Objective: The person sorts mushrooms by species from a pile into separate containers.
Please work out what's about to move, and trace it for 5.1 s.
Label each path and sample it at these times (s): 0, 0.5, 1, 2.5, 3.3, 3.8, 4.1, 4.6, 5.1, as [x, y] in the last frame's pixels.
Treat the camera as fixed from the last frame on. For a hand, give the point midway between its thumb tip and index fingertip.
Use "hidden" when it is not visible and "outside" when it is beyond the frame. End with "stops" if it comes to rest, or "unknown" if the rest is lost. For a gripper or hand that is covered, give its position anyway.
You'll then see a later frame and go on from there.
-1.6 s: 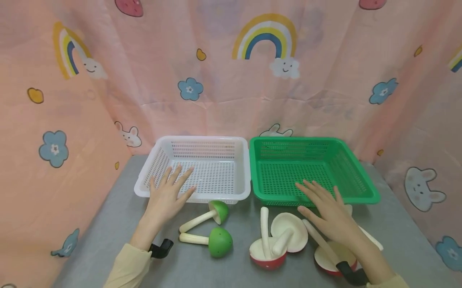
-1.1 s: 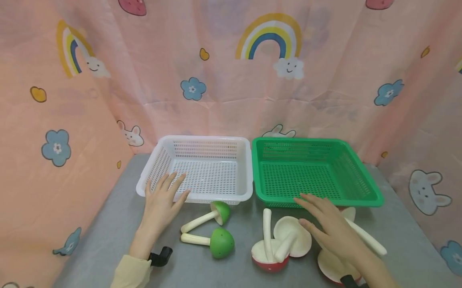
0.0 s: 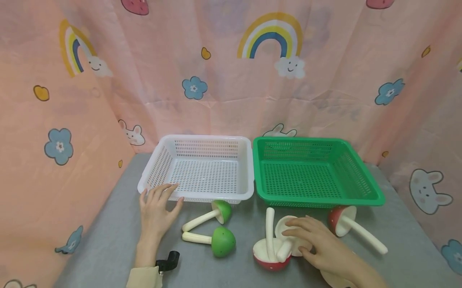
red-capped toy mushroom: [289, 239] [287, 238] [287, 237] [272, 211] [245, 185] [235, 176] [232, 176] [227, 183] [224, 183]
right hand: [296, 240] [293, 243] [293, 240] [279, 203] [252, 174] [240, 164] [234, 165] [228, 174] [228, 175]

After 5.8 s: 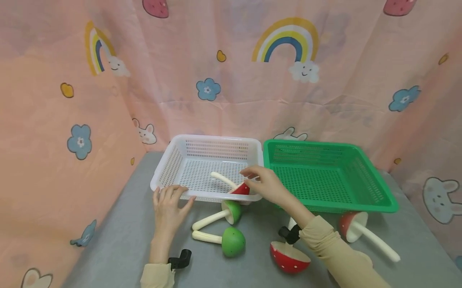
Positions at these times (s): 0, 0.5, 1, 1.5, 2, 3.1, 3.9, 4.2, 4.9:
red-capped toy mushroom: [289, 254] [289, 254] [289, 254] [289, 254] [287, 252] [283, 248] [273, 244] [270, 240] [258, 201]
right hand: [249, 177] [266, 190] [283, 212] [292, 240] [292, 258] [291, 256] [285, 252] [283, 246] [272, 203]

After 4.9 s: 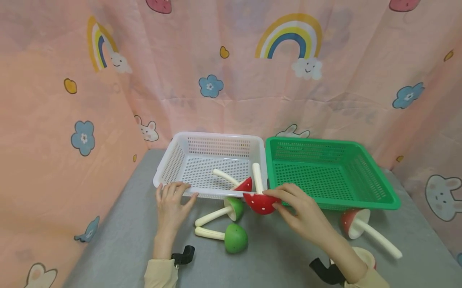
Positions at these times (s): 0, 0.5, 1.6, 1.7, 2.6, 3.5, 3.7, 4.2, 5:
red-capped toy mushroom: [261, 198] [243, 181] [219, 178] [219, 179] stops
right hand: [275, 200] [253, 181] [228, 174] [226, 175] [233, 177] [272, 190] [280, 195] [304, 207] [329, 224]

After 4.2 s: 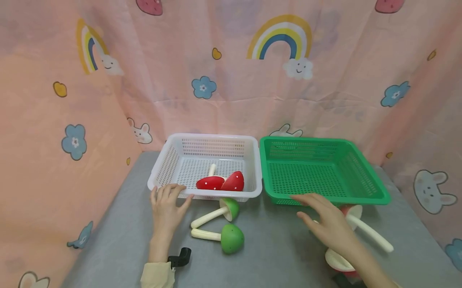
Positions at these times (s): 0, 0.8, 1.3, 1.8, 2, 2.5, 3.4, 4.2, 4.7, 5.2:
red-capped toy mushroom: [339, 259] [339, 259] [339, 259] [337, 255] [337, 255] [328, 246] [300, 214] [268, 178] [255, 168] [246, 162]
right hand: [299, 205] [323, 221] [325, 231] [326, 232] [327, 233] [319, 224] [293, 197] [263, 165] [250, 155] [240, 148]

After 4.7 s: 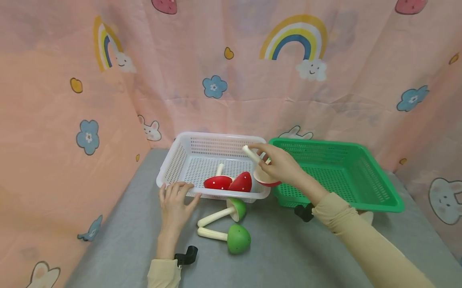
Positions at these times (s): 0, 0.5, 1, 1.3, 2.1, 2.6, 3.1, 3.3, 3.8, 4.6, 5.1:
red-capped toy mushroom: [265, 170] [255, 163] [246, 164] stops
red-capped toy mushroom: [367, 218] [367, 218] [367, 218] [367, 218] [367, 218] [367, 218] [367, 218] [367, 218] [367, 218] [365, 229] [365, 228]
right hand: [259, 156] [249, 148] [242, 150] [241, 154] [254, 157] [272, 162] [302, 182] [315, 192] [342, 207] [372, 224] [377, 227]

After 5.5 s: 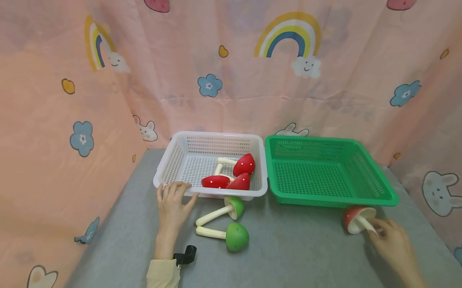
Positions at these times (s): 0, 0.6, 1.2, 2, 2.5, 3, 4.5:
red-capped toy mushroom: [363, 222] [366, 226] [372, 229] [350, 211] [327, 186] [301, 166] [220, 157]
right hand: [375, 225] [378, 228] [387, 235] [365, 216] [341, 191] [316, 170] [234, 157]

